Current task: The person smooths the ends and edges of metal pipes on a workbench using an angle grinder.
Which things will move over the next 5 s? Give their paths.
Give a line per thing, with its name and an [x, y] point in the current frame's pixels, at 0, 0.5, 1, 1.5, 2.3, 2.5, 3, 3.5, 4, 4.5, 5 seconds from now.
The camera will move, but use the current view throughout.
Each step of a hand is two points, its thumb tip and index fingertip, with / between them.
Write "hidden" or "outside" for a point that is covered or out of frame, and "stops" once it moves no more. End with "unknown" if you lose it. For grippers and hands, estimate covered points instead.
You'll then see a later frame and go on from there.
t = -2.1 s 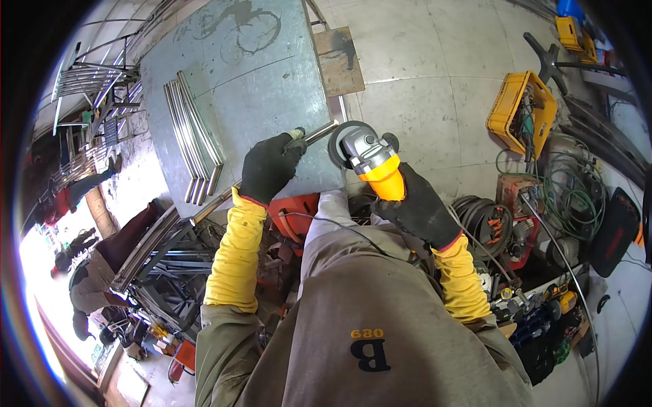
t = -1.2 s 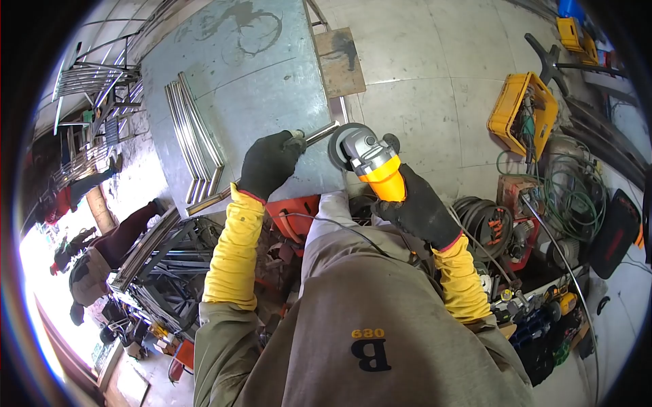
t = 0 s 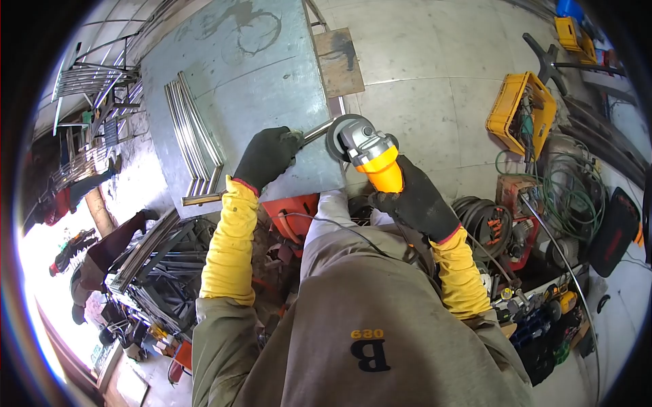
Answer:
left hand: [298, 137]/[293, 151] [297, 134]/[295, 151] [298, 132]/[294, 151] [298, 131]/[295, 150] [294, 143]/[298, 136] [299, 150]/[300, 136] [301, 148]/[301, 134] [303, 148]/[302, 137] [298, 144]/[297, 146] [297, 147]/[299, 149] [299, 153]/[296, 137]

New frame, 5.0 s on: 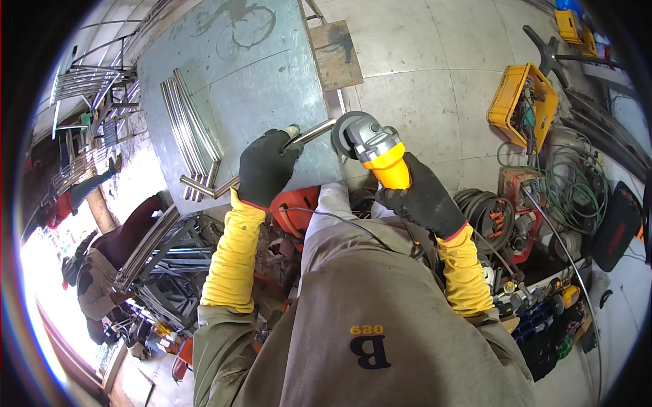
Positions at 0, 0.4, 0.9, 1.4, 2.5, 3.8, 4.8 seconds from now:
left hand: [299, 146]/[295, 130] [299, 144]/[295, 133] [294, 144]/[293, 125] [295, 149]/[297, 129] [296, 152]/[294, 135] [287, 157]/[298, 135] [291, 155]/[295, 131]

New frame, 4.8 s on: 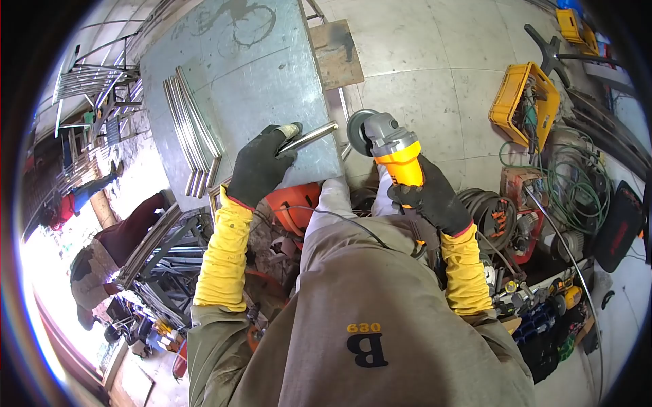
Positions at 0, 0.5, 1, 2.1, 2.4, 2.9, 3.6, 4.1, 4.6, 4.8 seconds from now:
yellow angle grinder: [399, 158] [387, 159] [384, 162] [396, 159] [389, 160] [383, 162] [408, 161] [393, 163] stops
right hand: [392, 188]/[391, 166] [383, 191]/[381, 165] [379, 197]/[378, 163] [390, 189]/[389, 165] [382, 192]/[382, 166] [375, 198]/[376, 164] [409, 170]/[392, 165] [394, 171]/[384, 173] stops

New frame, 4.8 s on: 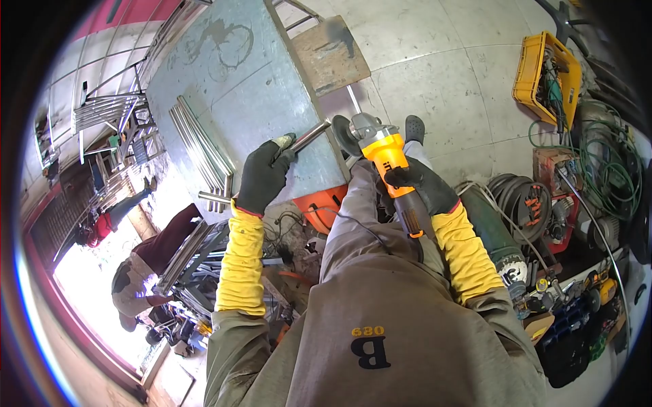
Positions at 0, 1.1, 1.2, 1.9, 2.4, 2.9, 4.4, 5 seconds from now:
yellow angle grinder: [388, 164] [385, 159] [386, 159] [393, 162] [390, 163] [388, 162] [387, 162] [432, 113]
bent steel pipe: [293, 149] [291, 146] [291, 146] [298, 156] [295, 157] [296, 156] [295, 154] [212, 202]
left hand: [290, 156]/[290, 139] [288, 153]/[286, 135] [286, 152]/[286, 136] [291, 168]/[293, 144] [292, 166]/[291, 146] [289, 163]/[290, 148] [287, 160]/[290, 148] [212, 219]/[211, 189]
right hand: [386, 174]/[382, 173] [383, 170]/[376, 172] [384, 169]/[377, 170] [393, 169]/[385, 168] [387, 173]/[379, 168] [385, 174]/[380, 170] [383, 176]/[378, 170] [426, 131]/[411, 106]

